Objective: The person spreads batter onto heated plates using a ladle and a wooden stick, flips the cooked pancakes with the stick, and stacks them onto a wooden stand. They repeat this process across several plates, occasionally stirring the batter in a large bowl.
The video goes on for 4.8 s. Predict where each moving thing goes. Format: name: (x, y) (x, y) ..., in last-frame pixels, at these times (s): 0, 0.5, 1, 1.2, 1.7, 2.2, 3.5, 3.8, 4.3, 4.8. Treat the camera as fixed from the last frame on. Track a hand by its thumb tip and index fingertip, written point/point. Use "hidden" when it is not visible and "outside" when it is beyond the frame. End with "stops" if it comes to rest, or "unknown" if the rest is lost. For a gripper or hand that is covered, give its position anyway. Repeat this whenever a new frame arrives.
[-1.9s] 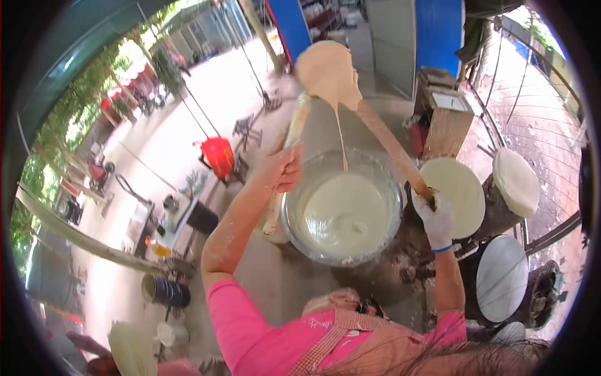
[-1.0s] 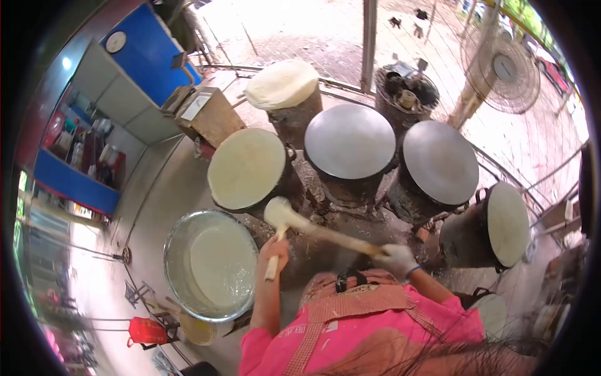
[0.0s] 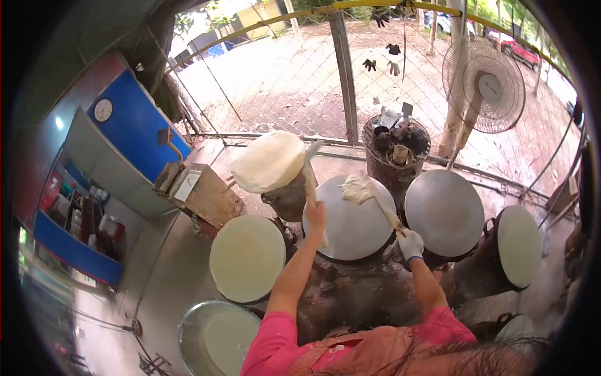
metal ladle with wooden handle: (312, 191) (299, 274) (302, 274) (304, 276) (305, 283) (304, 305) (294, 341) (287, 351) (289, 355) (309, 341)
flat wooden spreading stick: (386, 211) (344, 213) (390, 214) (353, 214) (363, 188) (337, 207) (389, 248) (366, 262) (375, 238) (365, 264)
left hand: (321, 205)/(309, 187) (303, 286)/(296, 267) (307, 287)/(297, 268) (312, 288)/(299, 271) (309, 293)/(297, 277) (316, 315)/(298, 303) (302, 353)/(290, 341) (290, 361)/(287, 351) (288, 365)/(289, 373) (307, 353)/(303, 361)
right hand: (394, 232)/(394, 231) (367, 238)/(367, 234) (388, 220)/(386, 217) (385, 230)/(381, 228) (385, 201)/(385, 202) (374, 204)/(376, 207) (418, 286)/(417, 281) (384, 293)/(388, 291) (386, 267)/(389, 265) (382, 279)/(386, 276)

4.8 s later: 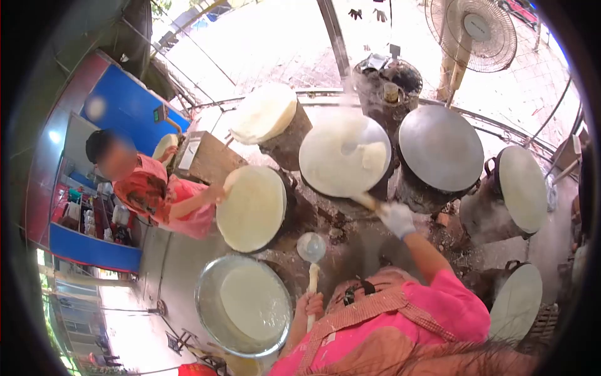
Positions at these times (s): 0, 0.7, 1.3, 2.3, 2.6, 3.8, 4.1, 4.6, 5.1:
metal ladle with wooden handle: (313, 280) (331, 263) (304, 272) (339, 190) (311, 254) (192, 341) (142, 349) (212, 334) (233, 285)
flat wooden spreading stick: (362, 198) (379, 129) (361, 167) (369, 184) (329, 212) (224, 297) (165, 288) (250, 305) (277, 262)
left hand: (312, 293)/(308, 302) (332, 278)/(327, 287) (305, 283)/(301, 290) (341, 190)/(340, 193) (310, 255)/(313, 267) (192, 341)/(193, 340) (153, 352)/(152, 350) (220, 336)/(224, 345) (234, 286)/(235, 293)
right hand: (381, 213)/(385, 210) (386, 141)/(388, 143) (383, 197)/(384, 194) (392, 208)/(395, 205) (377, 229)/(377, 219) (246, 295)/(242, 285) (207, 287)/(205, 277) (276, 310)/(278, 303) (315, 264)/(321, 257)

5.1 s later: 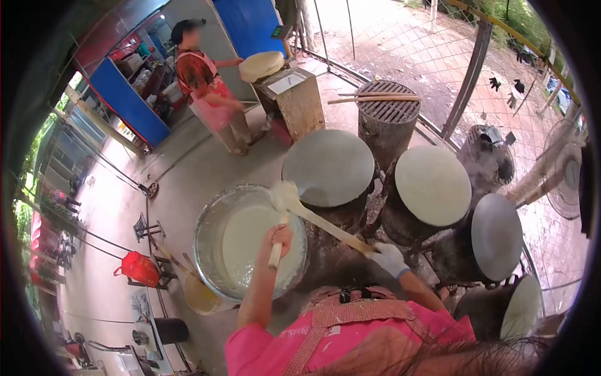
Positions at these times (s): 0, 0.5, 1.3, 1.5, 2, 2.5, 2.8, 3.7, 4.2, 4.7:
metal ladle with wooden handle: (282, 224) (318, 156) (287, 177) (281, 222) (281, 222) (283, 223) (282, 223) (272, 269) (277, 275) (262, 291)
flat wooden spreading stick: (333, 230) (382, 173) (335, 151) (355, 160) (326, 161) (350, 144) (345, 157) (318, 147) (329, 146) (378, 204)
left hand: (281, 224)/(278, 233) (326, 163)/(323, 164) (292, 187)/(282, 171) (283, 233)/(275, 214) (285, 235)/(276, 217) (290, 238)/(278, 223) (289, 235)/(277, 219) (288, 279)/(270, 271) (294, 283)/(277, 275) (269, 303)/(257, 291)
right hand: (368, 255)/(373, 253) (397, 199)/(401, 197) (353, 171)/(357, 170) (363, 182)/(363, 180) (350, 182)/(349, 181) (367, 158)/(365, 158) (364, 160)/(364, 162) (349, 160)/(346, 159) (346, 148)/(351, 148) (406, 240)/(405, 237)

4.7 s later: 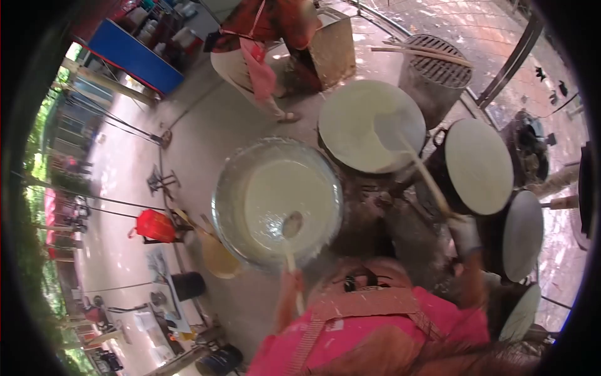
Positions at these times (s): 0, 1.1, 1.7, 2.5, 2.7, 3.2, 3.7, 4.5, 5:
metal ladle with wooden handle: (291, 262) (294, 263) (319, 247) (307, 248) (307, 243) (314, 199) (368, 159) (269, 251) (275, 240)
flat wooden spreading stick: (427, 179) (387, 186) (408, 129) (423, 130) (394, 142) (426, 136) (401, 166) (394, 179) (312, 228)
left hand: (299, 276)/(285, 262) (292, 277)/(288, 286) (313, 257)/(310, 268) (305, 265)/(301, 273) (305, 256)/(301, 264) (315, 204)/(310, 212) (370, 162)/(368, 166) (269, 253)/(265, 262) (280, 241)/(279, 246)
right hand: (450, 226)/(449, 222) (398, 210)/(401, 208) (420, 165)/(421, 167) (425, 164)/(422, 164) (410, 181)/(408, 178) (431, 164)/(433, 166) (415, 197)/(416, 193) (407, 216)/(415, 215) (338, 238)/(346, 234)

